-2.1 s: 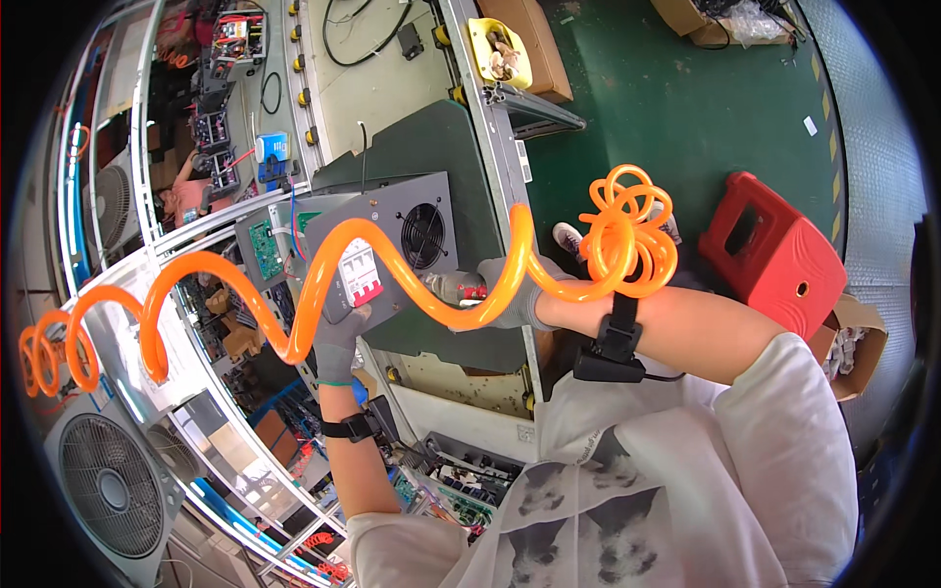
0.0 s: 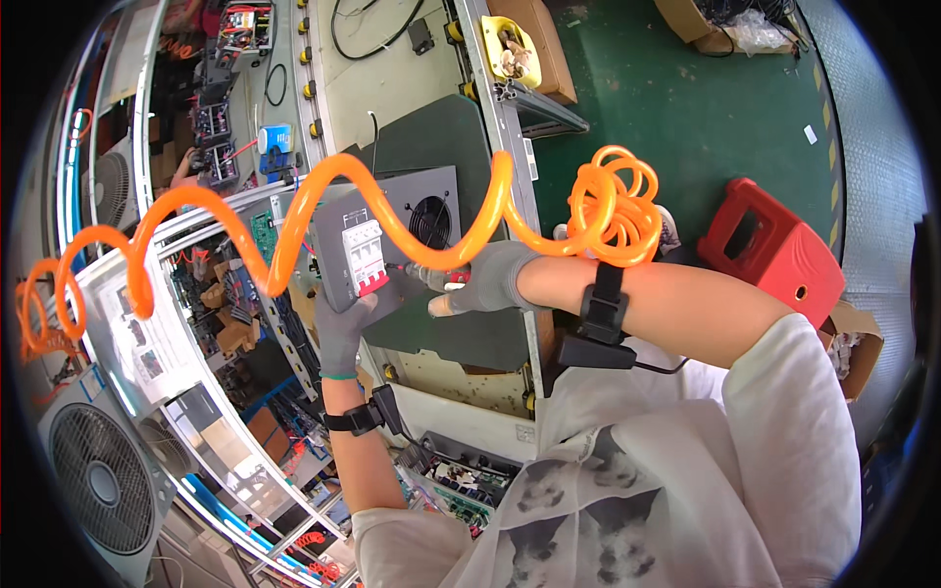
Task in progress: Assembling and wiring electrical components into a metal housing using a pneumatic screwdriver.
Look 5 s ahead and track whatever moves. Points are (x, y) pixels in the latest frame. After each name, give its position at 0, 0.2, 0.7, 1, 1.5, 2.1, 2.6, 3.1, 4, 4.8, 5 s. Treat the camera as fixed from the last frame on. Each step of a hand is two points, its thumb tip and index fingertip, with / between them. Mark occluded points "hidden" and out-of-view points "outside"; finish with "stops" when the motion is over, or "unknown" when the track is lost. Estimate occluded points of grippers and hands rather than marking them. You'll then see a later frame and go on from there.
red and silver pneumatic screwdriver: (447, 278) (472, 281) (451, 281) (453, 284) (450, 291) (442, 284) (495, 277) (546, 317) (532, 333) (442, 293) (442, 291)
left hand: (367, 296)/(353, 273) (363, 280)/(344, 259) (348, 281)/(340, 270) (354, 281)/(342, 263) (356, 281)/(347, 261) (361, 279)/(348, 255) (412, 337)/(404, 323) (446, 323)/(453, 307) (426, 334)/(443, 322) (372, 277)/(347, 267) (373, 275)/(351, 265)
right hand: (431, 306)/(446, 289) (459, 315)/(462, 281) (453, 321)/(442, 273) (439, 324)/(465, 297) (413, 296)/(468, 322) (420, 313)/(459, 305) (509, 321)/(528, 271) (556, 365)/(576, 309) (547, 382)/(560, 326) (444, 342)/(478, 290) (444, 341)/(480, 286)

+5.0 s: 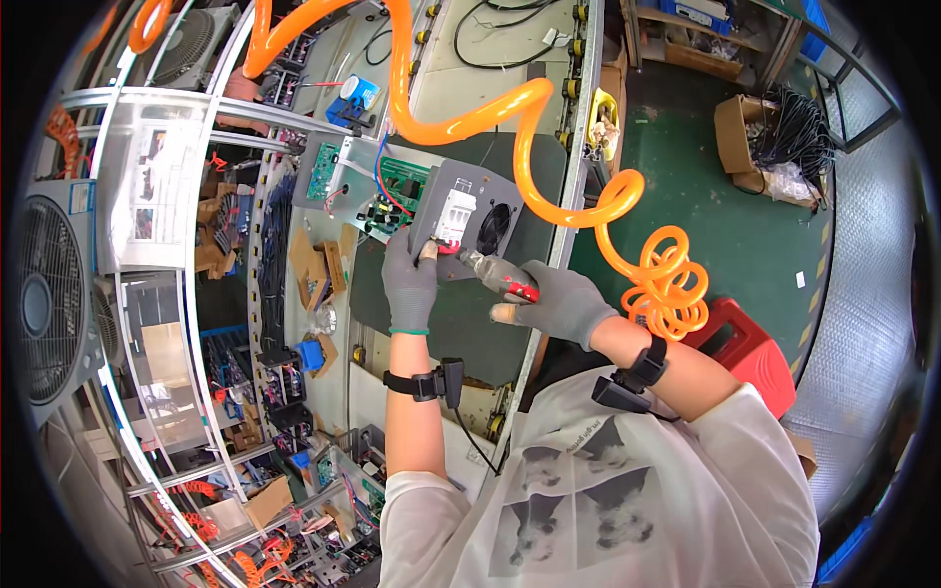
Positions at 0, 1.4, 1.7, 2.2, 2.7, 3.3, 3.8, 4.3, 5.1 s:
red and silver pneumatic screwdriver: (504, 278) (497, 272) (499, 265) (541, 283) (633, 304) hidden hidden hidden (651, 298)
grey metal housing with circuit board: (415, 198) (417, 199) (414, 193) (411, 198) (403, 196) (369, 222) stops
left hand: (432, 245)/(413, 228) (435, 244)/(415, 238) (437, 244)/(417, 233) (443, 247)/(426, 236) (453, 232)/(431, 234) unknown
right hand: (496, 317)/(529, 289) (483, 307)/(523, 291) (485, 305)/(527, 275) (541, 322)/(565, 291) (630, 338)/(652, 306) (650, 314)/(660, 286) (672, 288)/(679, 264) (623, 321)/(628, 298) (658, 319)/(673, 290)

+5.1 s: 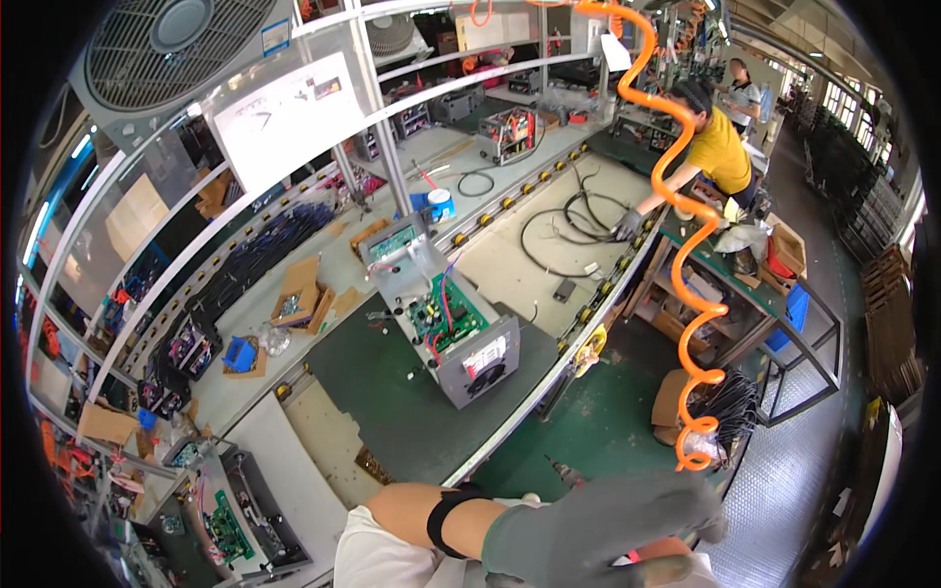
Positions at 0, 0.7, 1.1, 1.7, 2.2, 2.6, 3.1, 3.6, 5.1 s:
red and silver pneumatic screwdriver: (572, 476) (565, 477) (578, 482) (570, 470) (582, 442) (571, 424) (567, 425) (566, 424) hidden
left hand: (695, 555)/(701, 542) (584, 579)/(621, 559) (476, 346)/(461, 327) (499, 361)/(480, 359) (492, 363)/(472, 361) (489, 365)/(469, 363) (492, 370)/(472, 366) (490, 365)/(471, 362) (452, 327)/(451, 325)
right hand: (573, 491)/(589, 478) (560, 497)/(578, 486) (564, 498)/(588, 493) (555, 485)/(580, 482) (573, 457)/(594, 452) (566, 437)/(581, 430) (558, 431)/(566, 427) (556, 423)/(565, 425) (603, 383)/(608, 375)

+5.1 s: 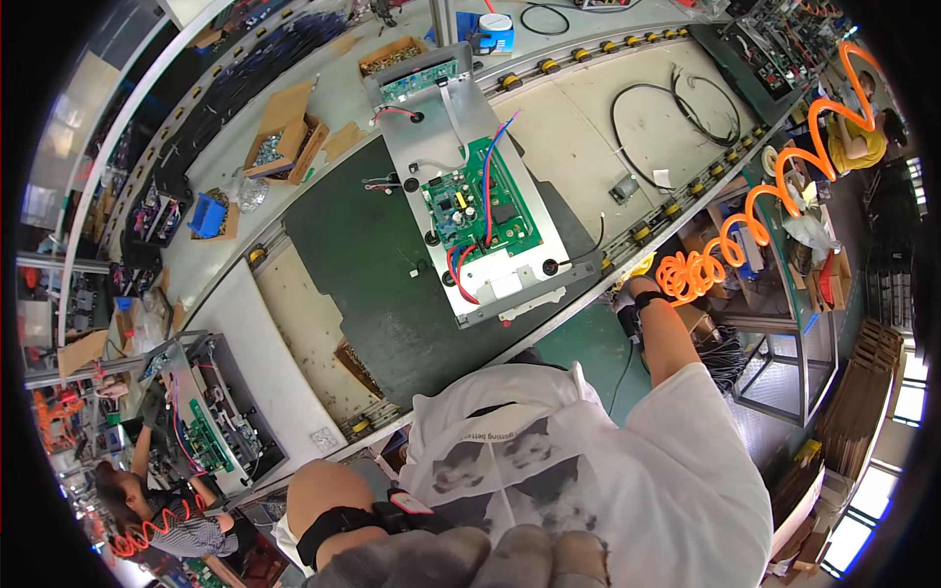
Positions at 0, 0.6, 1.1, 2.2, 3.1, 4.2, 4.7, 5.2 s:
red and blue wire pair: (487, 176) (487, 176) (487, 176) (487, 176) (487, 176) (489, 134) (475, 141) (413, 222)
thin black wire: (594, 245) (600, 241) (500, 218) (509, 231) (529, 233) stops
left hand: (563, 536)/(561, 532) (467, 315)/(475, 285) (500, 245)/(492, 219) (459, 286)/(460, 271) (451, 291)/(431, 257) (442, 257)/(444, 244) stops
right hand: (621, 307)/(627, 297) (603, 239)/(583, 247) (540, 240)/(533, 231) (541, 233)/(545, 231) (550, 233)/(558, 233) (489, 175)/(486, 172) (468, 191)/(462, 194) (459, 231)/(470, 220)

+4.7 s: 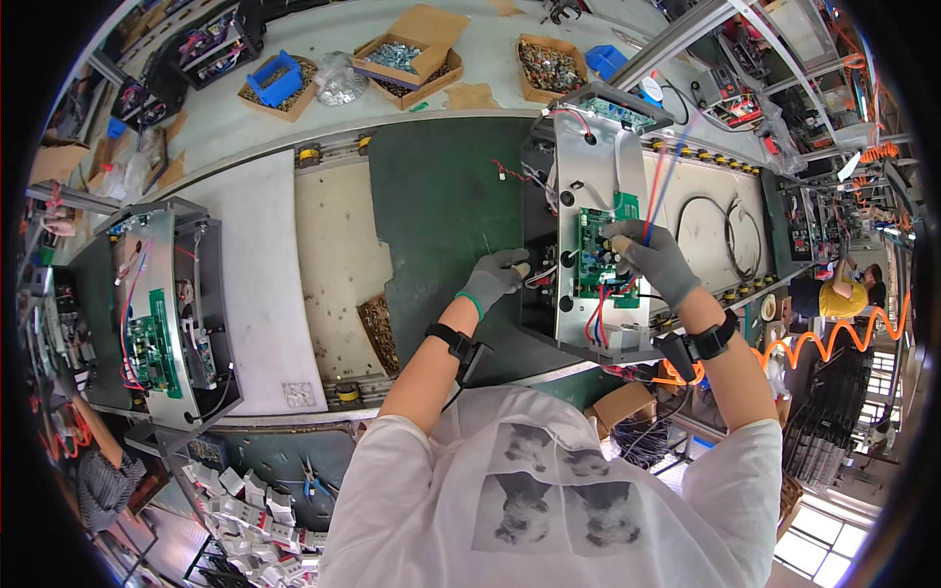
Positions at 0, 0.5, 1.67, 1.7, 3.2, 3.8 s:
red and blue wire pair: (651, 206) (532, 226) (596, 177) (596, 177) (583, 187) (522, 245)
grey cable with white connector: (541, 273) (540, 276) (541, 275) (541, 273) (568, 258) (562, 261)
left hand: (521, 266)/(523, 254) (516, 271)/(519, 256) (522, 253)/(531, 234) (527, 255)/(535, 235) (550, 274)/(554, 261) (556, 272)/(550, 236)
right hand: (620, 239)/(606, 235) (574, 260)/(582, 254) (597, 219)/(582, 217) (597, 219)/(582, 217) (585, 229)/(576, 225) (568, 264)/(577, 261)

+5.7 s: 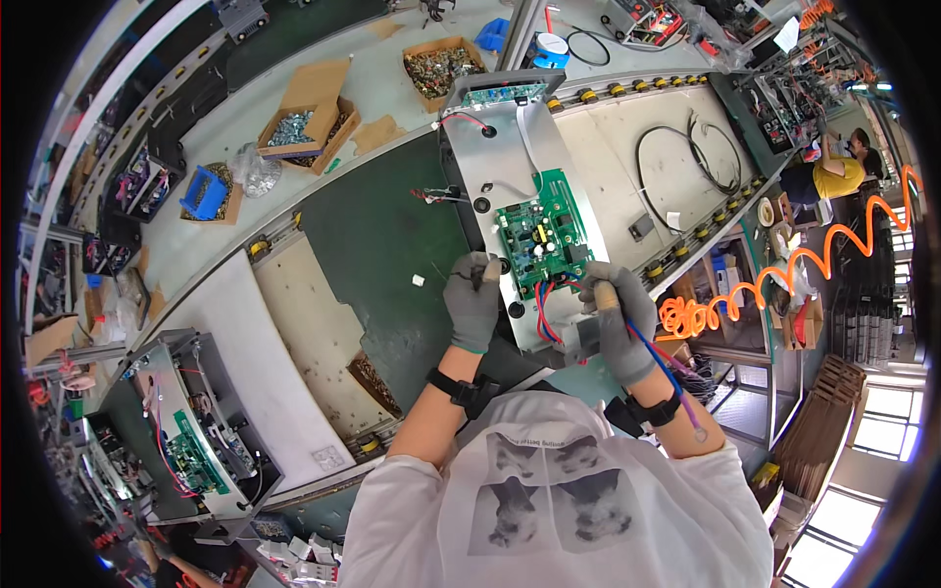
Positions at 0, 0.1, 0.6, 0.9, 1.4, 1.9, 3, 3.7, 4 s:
red and blue wire pair: (654, 353) (671, 341) (601, 251) (500, 311) (547, 315) (563, 281) (541, 301) (537, 306) (544, 311)
grey cable with white connector: (453, 275) (447, 249) (507, 218) stops
left hand: (489, 262)/(482, 260) (478, 244)/(473, 242) (538, 289)/(468, 220) (509, 316)/(494, 292) (510, 325)/(502, 308) (528, 319)/(517, 314) (510, 313)/(521, 298) (511, 314)/(526, 293) (517, 311)/(527, 298)
right hand: (600, 287)/(589, 268) (607, 278)/(591, 259) (565, 265)/(580, 224) (524, 334)/(532, 291) (599, 322)/(584, 310) (587, 307)/(582, 306) (570, 313)/(573, 309) (560, 310)/(569, 304) (588, 322)/(575, 307)

